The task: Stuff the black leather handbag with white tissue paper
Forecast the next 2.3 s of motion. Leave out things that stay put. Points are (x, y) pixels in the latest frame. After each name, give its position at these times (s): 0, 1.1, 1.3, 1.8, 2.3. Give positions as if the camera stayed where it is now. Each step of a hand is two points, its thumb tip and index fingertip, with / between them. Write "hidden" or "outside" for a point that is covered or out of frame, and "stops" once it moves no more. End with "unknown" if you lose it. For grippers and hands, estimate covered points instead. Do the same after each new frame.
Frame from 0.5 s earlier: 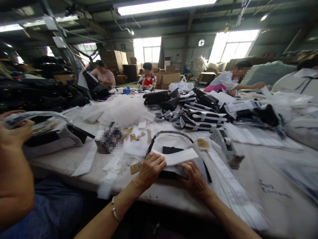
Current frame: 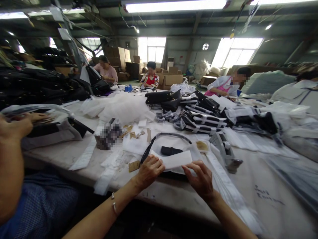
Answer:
left hand: (163, 167)/(163, 168) (161, 166)/(172, 160) (161, 166)/(173, 161) (163, 168)/(172, 162) (169, 175)/(177, 167)
right hand: (186, 168)/(186, 167) (175, 168)/(173, 159) (176, 169)/(173, 160) (178, 171)/(172, 162) (179, 175)/(172, 163)

